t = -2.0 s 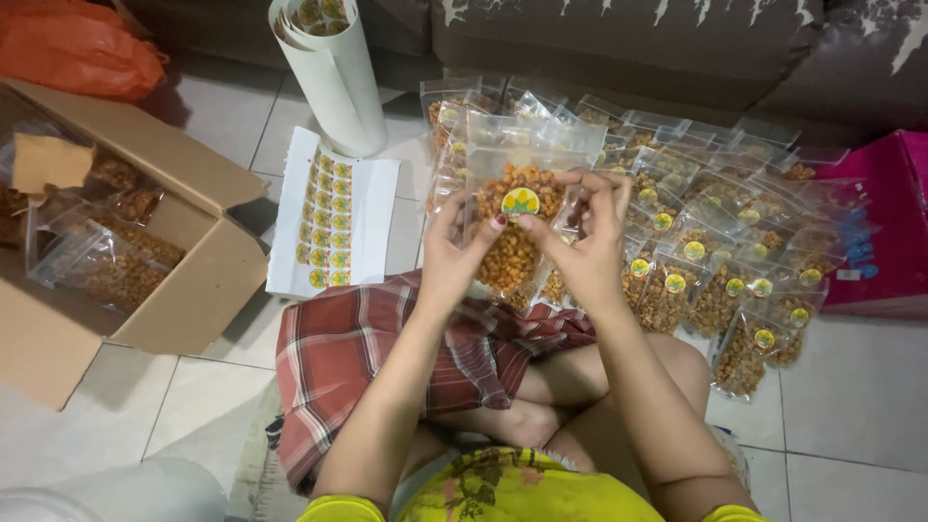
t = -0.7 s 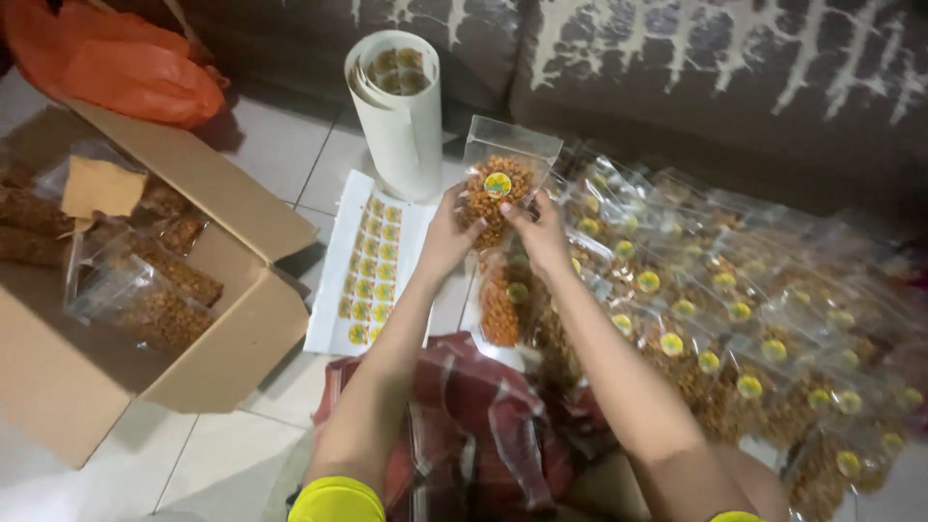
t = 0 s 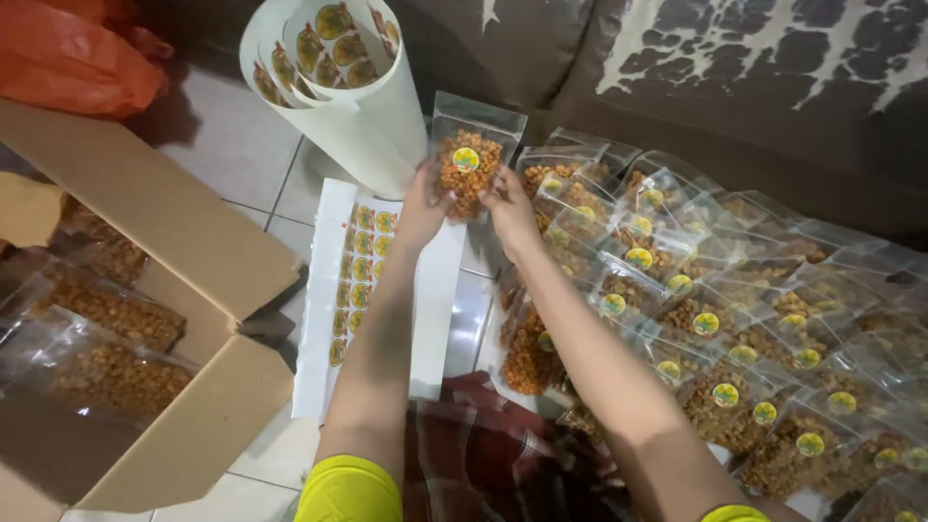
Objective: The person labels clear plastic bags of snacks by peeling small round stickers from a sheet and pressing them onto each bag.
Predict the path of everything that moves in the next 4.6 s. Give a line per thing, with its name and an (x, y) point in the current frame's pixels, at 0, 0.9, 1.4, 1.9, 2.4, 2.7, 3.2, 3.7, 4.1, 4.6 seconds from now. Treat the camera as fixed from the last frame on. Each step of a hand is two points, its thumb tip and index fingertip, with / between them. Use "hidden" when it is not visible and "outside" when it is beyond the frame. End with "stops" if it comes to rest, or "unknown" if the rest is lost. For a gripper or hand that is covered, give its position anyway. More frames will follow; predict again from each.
clear snack bag: (102, 377) (102, 377) (102, 377) (102, 377) (56, 381) (92, 367) (188, 291) (487, 301) (477, 323) (466, 321)
left hand: (456, 193)/(436, 156) (472, 195)/(441, 160) (351, 265)/(326, 232) outside outside outside (188, 341)/(153, 316) (465, 331)/(452, 306) (463, 339)/(442, 315) (450, 351)/(436, 308)
right hand: (480, 188)/(502, 168) (472, 204)/(504, 184) (406, 257)/(417, 216) (134, 303)/(110, 267) (108, 287)/(100, 274) (70, 321)/(65, 315) (200, 245)/(198, 219) (497, 344)/(511, 317) (482, 377)/(522, 321) (483, 381)/(506, 329)

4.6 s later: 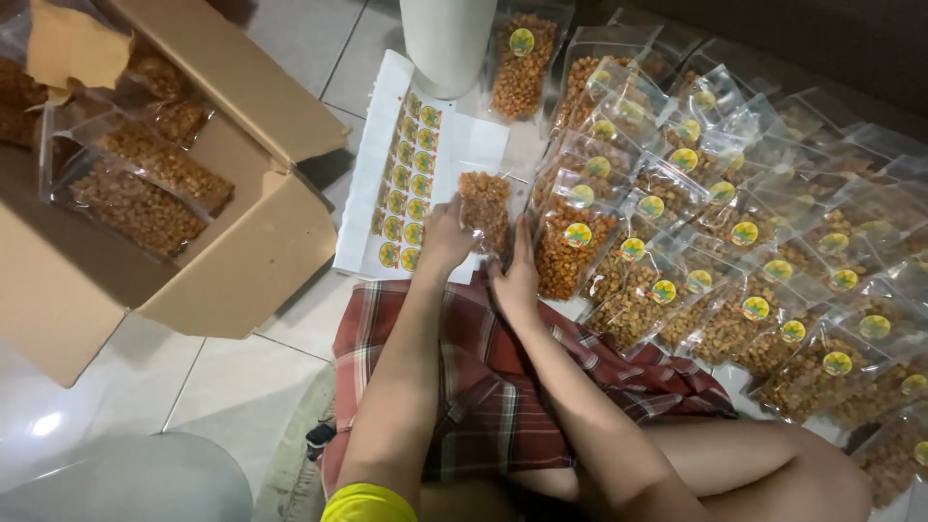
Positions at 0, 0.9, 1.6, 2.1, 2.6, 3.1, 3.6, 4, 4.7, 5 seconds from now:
clear snack bag: (484, 207) (461, 217) stops
white sheet of round stickers: (413, 177) (410, 170) (465, 199) (464, 205) (464, 197) (449, 211) (443, 206) (450, 212) (415, 174) (401, 115)
left hand: (467, 234)/(457, 196) (364, 205)/(346, 169) (374, 241)/(376, 204) (378, 243)/(385, 208) (340, 227)/(310, 199) (282, 199)/(291, 200) (276, 195)/(277, 197) (279, 200)/(279, 200) (284, 181)/(247, 183) (262, 143)/(227, 152)
right hand: (495, 262)/(521, 213) (505, 249)/(507, 218) (571, 144)/(577, 101) (563, 152)/(569, 130) (589, 118)/(599, 100) (584, 117)/(589, 118) (593, 130)/(589, 125) (600, 130)/(601, 129) (631, 136)/(628, 131) (615, 159)/(610, 136)

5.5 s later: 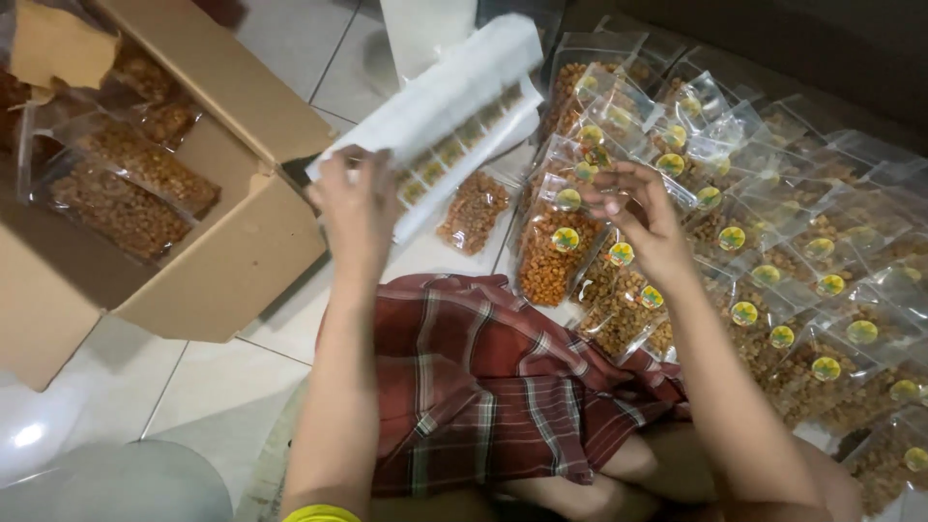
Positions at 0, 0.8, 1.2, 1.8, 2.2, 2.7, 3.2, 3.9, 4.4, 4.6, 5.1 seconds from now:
clear snack bag: (474, 212) (486, 221) (487, 240) (827, 455) outside outside outside outside outside outside outside
white sheet of round stickers: (438, 128) (417, 187) stops
left hand: (382, 179)/(382, 153) (459, 236)/(440, 200) (465, 245)/(442, 213) (567, 317)/(530, 242) (705, 349)/(657, 259) (741, 361)/(681, 264) (769, 383)/(696, 274) (773, 397)/(706, 288) (765, 389)/(703, 287) (753, 375)/(694, 282) (751, 388)/(698, 286)
right hand: (607, 199)/(613, 158) (714, 223)/(736, 179) (725, 245)/(747, 205) (848, 344)/(834, 323) (905, 339)/(898, 329) (904, 282)/(879, 290) (921, 302)/(908, 307) (888, 300)/(911, 305) (890, 323)/(910, 323) (915, 335)/outside (882, 309)/(898, 309)

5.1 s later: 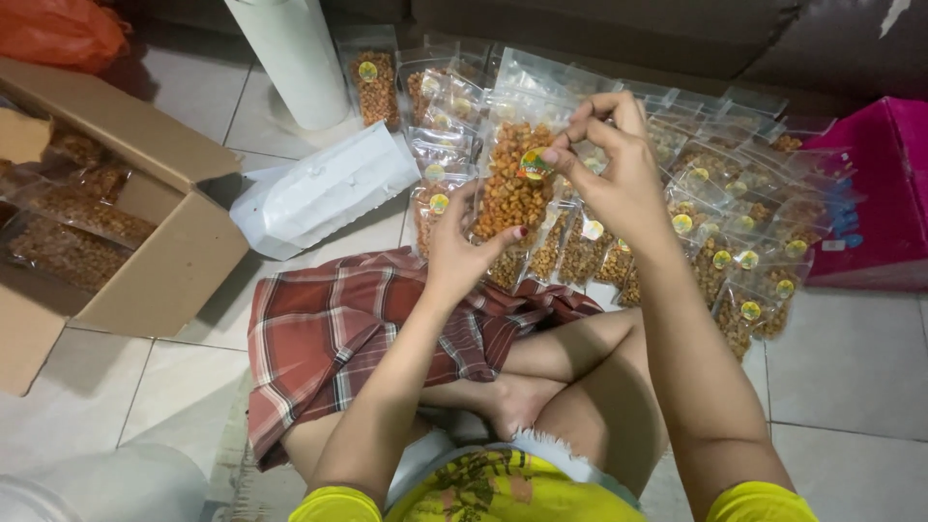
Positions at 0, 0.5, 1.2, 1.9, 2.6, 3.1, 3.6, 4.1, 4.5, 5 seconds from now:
clear snack bag: (519, 171) (525, 171) (533, 172) (505, 167) (425, 88) (399, 111) (418, 80) (387, 75) (387, 109) (377, 116)
left hand: (522, 236)/(483, 183) (527, 236)/(488, 185) (531, 235)/(488, 183) (508, 228)/(465, 184) (342, 202)/(315, 179) (385, 173)/(376, 156) (376, 174)/(356, 139) (361, 210)/(354, 167) (364, 208)/(357, 169) (305, 171)/(277, 145)
right hand: (543, 156)/(558, 156) (547, 148)/(567, 153) (520, 155)/(586, 126) (526, 158)/(577, 119) (430, 99)/(448, 91) (393, 112)/(413, 111) (412, 86)/(429, 84) (388, 80)/(411, 70) (398, 99)/(419, 84) (349, 80)/(350, 56)

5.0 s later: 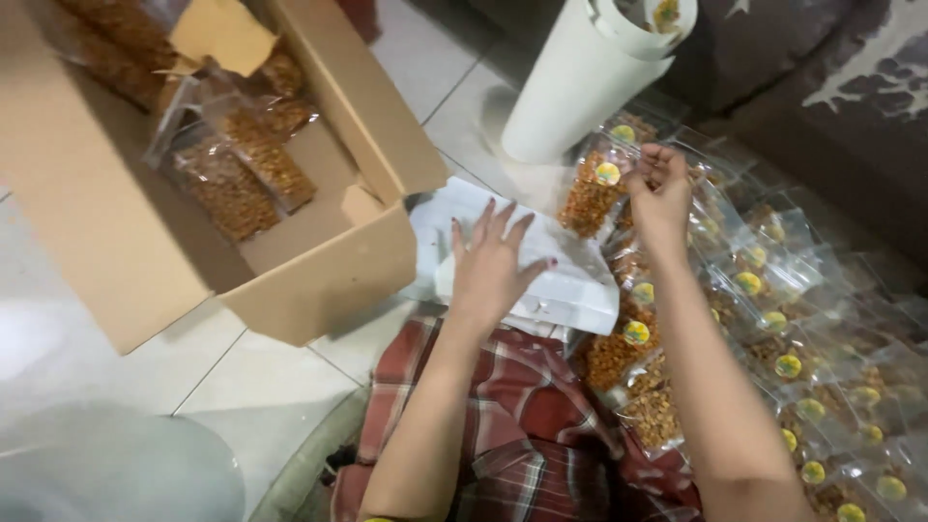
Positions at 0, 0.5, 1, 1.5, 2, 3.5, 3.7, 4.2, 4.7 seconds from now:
clear snack bag: (261, 152) (261, 152) (254, 153) (261, 106) (531, 225) (680, 338) (663, 336) stops
orange paper scrap: (222, 33) (222, 33) (222, 33) outside (607, 158) (600, 220) (600, 220) (583, 199) (627, 198)
left hand: (544, 266)/(526, 217) (222, 161)/(175, 133) (244, 158)/(239, 162) (244, 136)/(241, 131) (483, 214)/(497, 198) (471, 316)/(493, 276) (495, 302)/(497, 255) (495, 246)/(489, 205) (525, 258)/(522, 206)
right hand: (627, 173)/(648, 151) (460, 109)/(462, 93) (334, 69)/(296, 80) (375, 95)/(351, 88) (543, 260)/(559, 213) (696, 347)/(728, 336) (689, 295)/(714, 275) (595, 213)/(598, 178) (656, 192)/(655, 183)

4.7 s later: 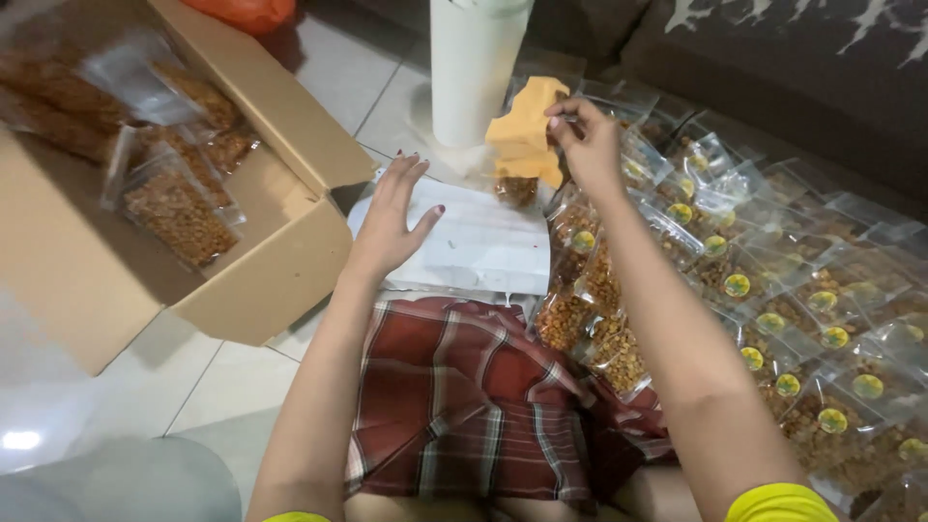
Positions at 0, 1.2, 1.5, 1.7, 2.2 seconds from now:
orange paper scrap: (528, 133) (268, 180) (272, 214) stops
left hand: (441, 208)/(426, 161) (161, 220)/(102, 184) (249, 214)/(197, 170) (355, 224)/(323, 178) (444, 284)/(472, 234)
right hand: (550, 121)/(545, 112) (295, 144)/(266, 131) (461, 170)/(452, 154) (606, 241)/(602, 229) (660, 279)/(660, 265)

